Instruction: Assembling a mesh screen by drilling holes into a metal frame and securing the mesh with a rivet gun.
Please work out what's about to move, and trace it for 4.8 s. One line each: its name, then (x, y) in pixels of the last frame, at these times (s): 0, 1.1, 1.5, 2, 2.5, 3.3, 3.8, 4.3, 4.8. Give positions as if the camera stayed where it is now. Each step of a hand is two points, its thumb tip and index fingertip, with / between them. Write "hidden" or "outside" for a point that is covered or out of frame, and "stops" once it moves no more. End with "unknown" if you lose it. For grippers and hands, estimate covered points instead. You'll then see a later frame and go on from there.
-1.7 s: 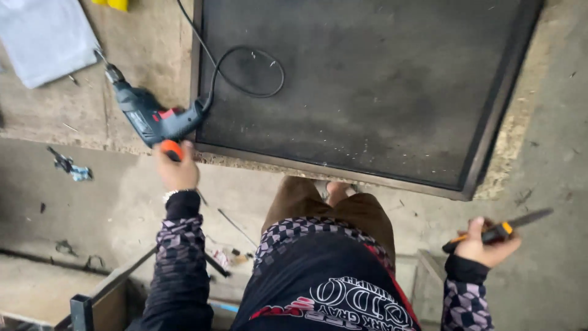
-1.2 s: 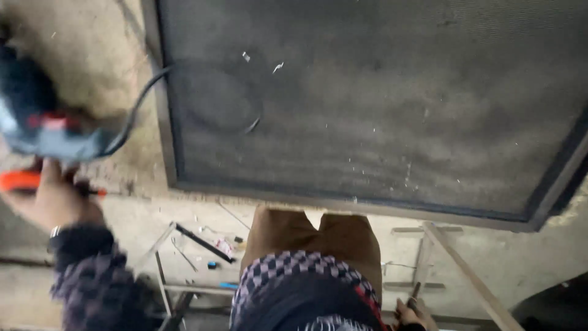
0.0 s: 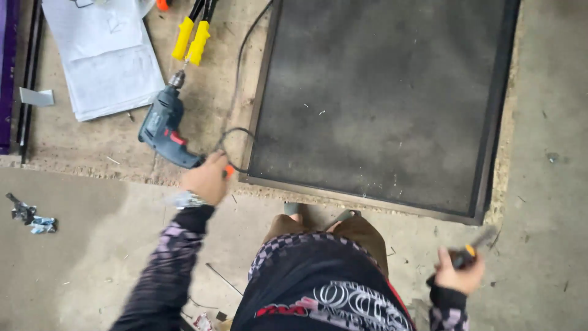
orange-handled screwdriver: (224, 172) (270, 169) (286, 200) (326, 205) (264, 201) (236, 188) (234, 160) (201, 135) (224, 171)
orange-and-black pliers: (469, 253) (429, 207) (435, 210) (434, 208) (442, 213) (471, 206) (291, 126) (230, 89) (230, 89)
metal-framed mesh screen: (381, 101) (391, 108) (391, 134) (399, 136) (442, 145) (408, 106) (318, 91) stops
left hand: (228, 176)/(227, 162) (284, 182)/(299, 146) (311, 200)/(312, 185) (349, 209)/(360, 190) (269, 201)/(283, 176) (238, 193)/(240, 160) (240, 173)/(233, 154) (233, 135)/(241, 109) (271, 181)/(255, 165)
right hand: (443, 248)/(472, 249) (415, 213)/(443, 200) (414, 216)/(447, 203) (414, 215)/(447, 202) (420, 217)/(454, 203) (453, 208)/(483, 198) (281, 143)/(296, 110) (392, 133)/(408, 123) (505, 206)/(521, 207)

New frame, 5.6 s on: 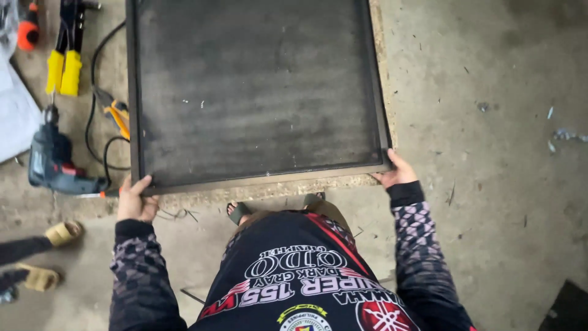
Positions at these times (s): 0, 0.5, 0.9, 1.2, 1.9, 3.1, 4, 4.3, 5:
metal-framed mesh screen: (257, 87) (260, 81) (253, 84) (254, 104) (253, 83) outside (403, 104) (330, 105) (282, 121)
left hand: (150, 177)/(140, 171) (142, 163)/(148, 167) (129, 169)/(131, 186) (147, 171)/(152, 172) (180, 183)/(184, 177) (287, 118)/(295, 121) (228, 132)/(234, 134) (208, 134)/(185, 136) (236, 208)/(231, 162)
right hand: (388, 148)/(382, 145) (359, 153)/(357, 154) (350, 153)/(350, 160) (361, 151)/(359, 158) (330, 153)/(321, 160) (146, 88)/(159, 18) (465, 220)/(508, 197) (401, 188)/(406, 179) (379, 194)/(382, 207)

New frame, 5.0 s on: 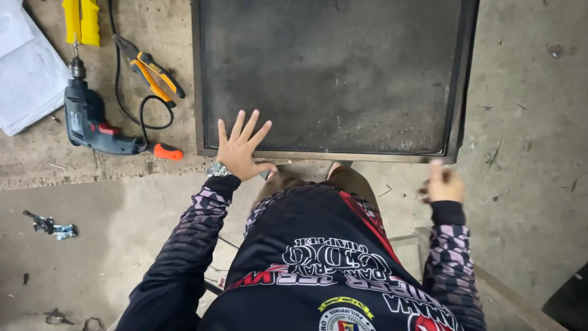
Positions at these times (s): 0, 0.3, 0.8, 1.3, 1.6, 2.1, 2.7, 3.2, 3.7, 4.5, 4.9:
metal-framed mesh screen: (333, 75) (333, 15) stops
left hand: (276, 171)/(271, 122) (266, 163)/(264, 128) (233, 148)/(234, 129) (226, 148)/(233, 135) (227, 147)/(231, 135) (220, 144)/(227, 136) (227, 150)/(222, 143) (297, 174)/(308, 138) (307, 166)/(306, 143) (317, 168)/(310, 147) (306, 161)/(318, 136)
right hand: (429, 160)/(430, 173) (402, 163)/(421, 144) (421, 152)/(415, 139) (407, 154)/(406, 139) (411, 154)/(407, 140) (413, 150)/(406, 141) (409, 157)/(397, 146) (406, 156)/(401, 147) (389, 162)/(392, 151) (349, 167)/(356, 149) (344, 161)/(353, 145)

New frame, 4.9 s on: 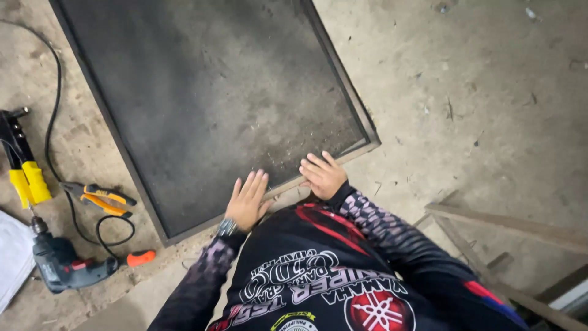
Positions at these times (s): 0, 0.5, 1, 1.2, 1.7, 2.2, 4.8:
metal-framed mesh screen: (216, 101) (210, 71) (143, 19) (119, 15) (81, 0) (86, 3) outside
left hand: (270, 201)/(266, 175) (231, 218)/(228, 200) (115, 229)/(91, 198) (70, 227)/(56, 204) (26, 247)/outside (5, 269)/outside (208, 189)/(187, 208)
right hand: (299, 184)/(298, 168) (323, 170)/(308, 164) (334, 126)/(317, 126) (342, 111)/(318, 110) (384, 36)/(377, 49) (406, 28)/(391, 30) (407, 48)/outside

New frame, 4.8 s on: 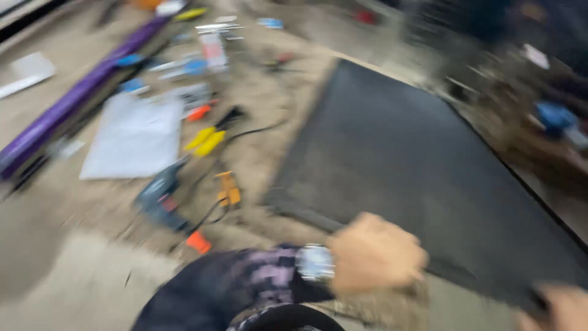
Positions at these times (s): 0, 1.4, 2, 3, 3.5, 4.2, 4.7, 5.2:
metal-framed mesh screen: (413, 165) (389, 168) (418, 199) (371, 196) (344, 230) stops
left hand: (420, 273)/(397, 269) (224, 117)/(220, 103) (302, 288)/(299, 264) (273, 219)/(261, 199) (295, 264)/(299, 240) (293, 299)/(296, 273) (295, 297)/(292, 276) (297, 289)/(303, 270)
right hand: (506, 310)/(523, 281) (473, 283)/(446, 291) (396, 318)/(393, 310) (432, 282)/(440, 296) (395, 265)/(409, 255) (359, 268)/(377, 252) (335, 285)/(344, 264) (334, 317)/(346, 295)

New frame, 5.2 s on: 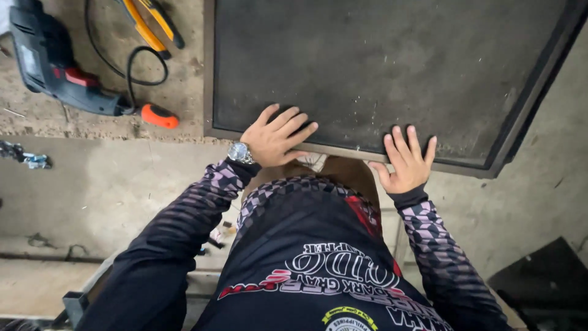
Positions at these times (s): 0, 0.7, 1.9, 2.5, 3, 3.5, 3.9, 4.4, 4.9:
left hand: (310, 155)/(315, 127) (312, 155)/(314, 130) (312, 154)/(318, 134) (317, 159)/(318, 142) (320, 157)/(333, 145) (321, 163)/(329, 145) (321, 162)/(326, 147) stops
right hand: (367, 164)/(385, 136) (359, 161)/(366, 149) (358, 157)/(358, 149) (355, 161)/(356, 152) stops

